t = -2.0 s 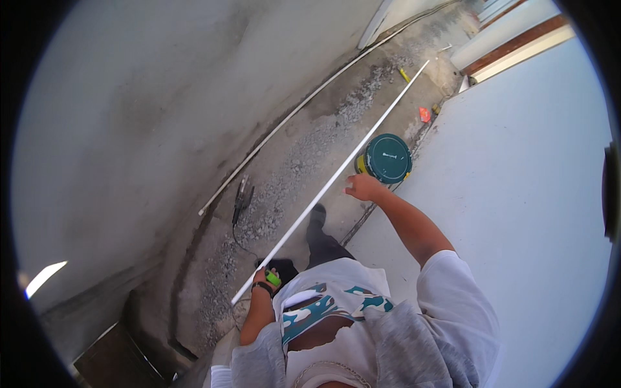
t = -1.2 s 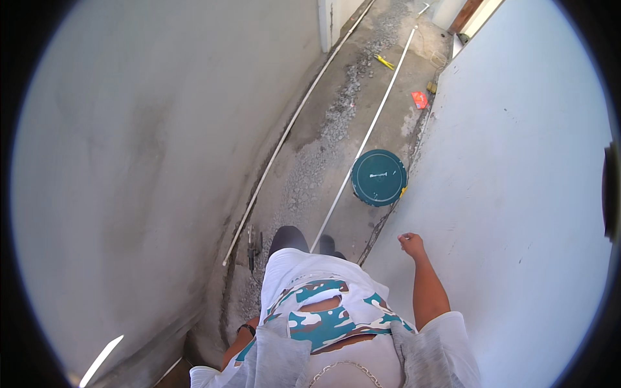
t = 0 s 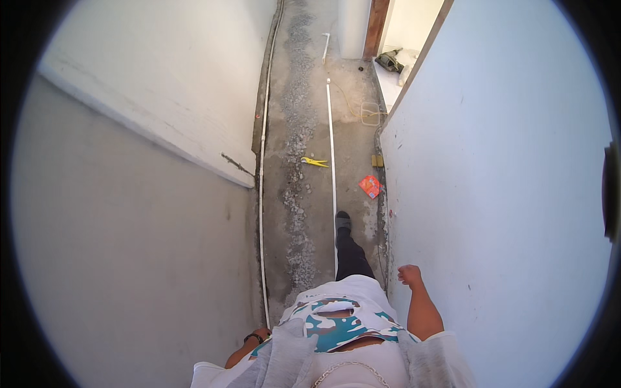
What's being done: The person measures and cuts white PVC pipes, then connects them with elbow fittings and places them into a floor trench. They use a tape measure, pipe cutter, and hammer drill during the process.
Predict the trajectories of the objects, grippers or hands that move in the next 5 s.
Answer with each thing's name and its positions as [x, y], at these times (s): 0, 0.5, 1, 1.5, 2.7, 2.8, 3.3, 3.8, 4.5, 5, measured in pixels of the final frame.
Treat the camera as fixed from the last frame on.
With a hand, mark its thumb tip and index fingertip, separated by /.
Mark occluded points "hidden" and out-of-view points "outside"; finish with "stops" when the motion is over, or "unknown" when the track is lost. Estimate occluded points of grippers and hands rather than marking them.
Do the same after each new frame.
green tape measure: [256, 299] [261, 166] [268, 81] [305, 124] [278, 84] [276, 66] [319, 33] [375, 161] [368, 344] outside
yellow pipe cutter: [313, 162] [313, 162] [313, 162] [313, 162] [297, 113] [292, 95] [303, 57] [344, 155] [348, 313] outside
white elbow fitting: [328, 81] [328, 81] [328, 81] [337, 75] [321, 59] [313, 53] [288, 49] [321, 131] hidden hidden
left hand: [271, 327]/[273, 327] [265, 155]/[260, 158] [271, 77]/[270, 81] [308, 120]/[306, 126] [276, 82]/[274, 85] [272, 64]/[268, 67] [306, 32]/[295, 37] [363, 166]/[348, 170] [360, 353]/[359, 350] outside
right hand: [398, 266]/[398, 268] [375, 92]/[379, 94] [322, 38]/[327, 40] [319, 68]/[322, 66] [297, 40]/[294, 42] [292, 31]/[288, 34] [289, 20]/[289, 26] [318, 146]/[332, 139] [331, 362]/[334, 350] outside

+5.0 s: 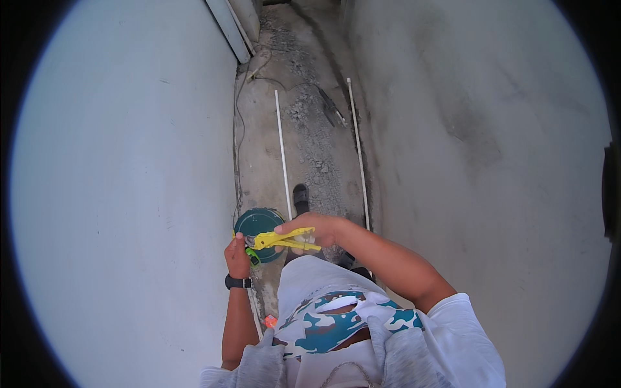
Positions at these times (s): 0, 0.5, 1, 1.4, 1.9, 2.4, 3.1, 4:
green tape measure: [252, 256] [205, 79] [207, 16] outside outside outside [333, 38] [314, 77]
yellow pipe cutter: [281, 240] [317, 71] [321, 37] [308, 22] [290, 28] [306, 19] [298, 73] [305, 70]
left hand: [243, 237]/[253, 240] [214, 67]/[215, 77] [217, 8]/[213, 16] outside outside outside [329, 35]/[333, 41] [318, 77]/[318, 83]
right hand: [280, 230]/[279, 246] [311, 55]/[309, 67] [309, 30]/[313, 33] [298, 13]/[301, 17] [292, 20]/[287, 23] [306, 10]/[303, 14] [300, 67]/[294, 68] [314, 76]/[313, 81]

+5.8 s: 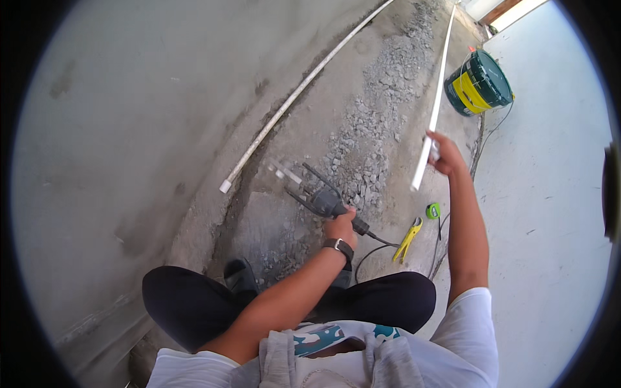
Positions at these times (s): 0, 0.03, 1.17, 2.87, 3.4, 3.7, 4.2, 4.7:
long white plastic pipe: [441, 78] [440, 77] [386, 83] [392, 105] stops
white elbow fitting: [434, 152] [430, 148] hidden [254, 189] [264, 205] [268, 207] [274, 208] [292, 212]
gray pipe welding iron: [322, 199] [324, 205] [339, 218] [340, 225] [340, 220] [342, 221] stops
left hand: [349, 203]/[346, 201] [350, 207]/[347, 206] [372, 231]/[358, 222] [246, 170]/[249, 173] [256, 195]/[263, 196] [262, 198]/[270, 198] [269, 199]/[275, 198] [293, 213]/[290, 206]
right hand: [428, 139]/[426, 147] [422, 130]/[421, 139] [344, 129]/[346, 136] [366, 200]/[367, 181] [360, 241]/[365, 219] [365, 244]/[368, 223] [363, 239]/[366, 218] [370, 239]/[370, 218]

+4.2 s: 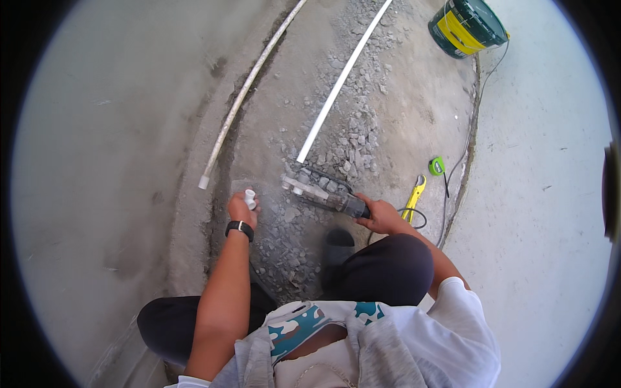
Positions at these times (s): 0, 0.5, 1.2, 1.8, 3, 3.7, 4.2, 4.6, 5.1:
long white plastic pipe: [353, 58] [353, 58] [333, 51] [347, 64] [352, 64] [341, 71] [345, 71] [349, 67] [335, 74]
white elbow fitting: [250, 199] [270, 201] [261, 196] [272, 191] [278, 189] [280, 186] [282, 185] stops
left hand: [243, 191]/[250, 187] [270, 202]/[267, 193] [256, 194]/[256, 188] [274, 193]/[272, 188] [279, 191]/[279, 187] [282, 187]/[283, 185] [283, 184]/[285, 183] [284, 179]/[286, 179] [288, 186]/[285, 180]
right hand: [355, 220]/[357, 194] [364, 220]/[361, 193] [312, 134]/[307, 122] [307, 139]/[326, 119] [309, 146]/[327, 126] [310, 142]/[329, 123] [312, 142]/[329, 124] [311, 142]/[327, 123] [309, 149]/[327, 127]

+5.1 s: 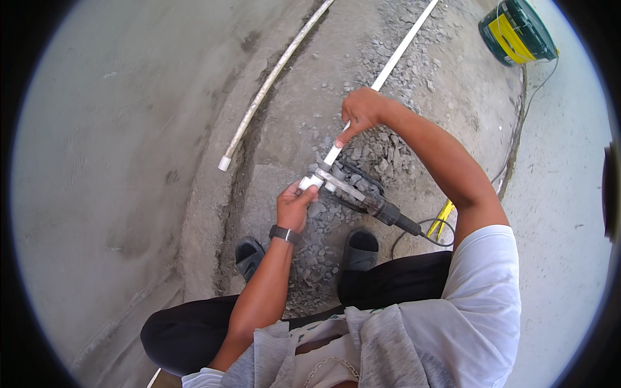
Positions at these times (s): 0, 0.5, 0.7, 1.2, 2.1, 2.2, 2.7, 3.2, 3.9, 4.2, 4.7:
long white plastic pipe: [393, 61] [396, 59] [396, 57] [395, 51] [397, 43] [398, 45] [398, 49] [393, 47] [394, 50] [396, 51] [387, 49]
right hand: [343, 147]/[365, 123] [340, 154]/[362, 129] [342, 154]/[359, 128] [343, 153]/[360, 129] [332, 144]/[359, 124] [340, 144]/[355, 125] [353, 123]/[358, 117] [360, 127]/[362, 116] [345, 122]/[352, 115] [356, 128]/[361, 119] [346, 126]/[352, 117]

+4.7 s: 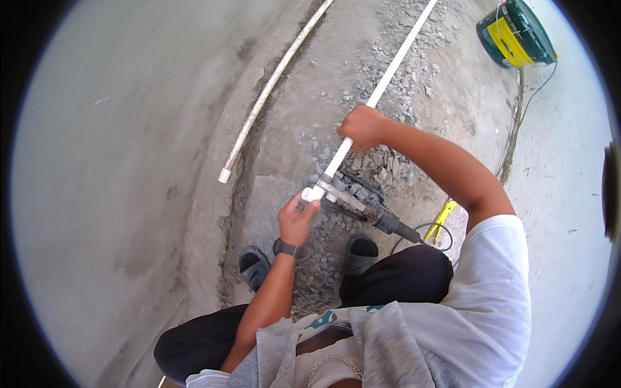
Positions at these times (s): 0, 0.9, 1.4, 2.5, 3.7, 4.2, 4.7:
white elbow fitting: [312, 193] [311, 198] [307, 200] [312, 202] [311, 202] [309, 204] [284, 203]
left hand: [317, 202]/[311, 191] [318, 206]/[311, 193] [315, 206]/[306, 196] [302, 202]/[312, 204] [303, 205]/[315, 204] [300, 198]/[309, 202] [286, 205]/[281, 195]
right hand: [351, 145]/[357, 135] [355, 153]/[358, 144] [341, 168]/[345, 152] [338, 167]/[344, 151] [340, 170]/[347, 151] [338, 170]/[346, 153] [329, 155]/[340, 137]

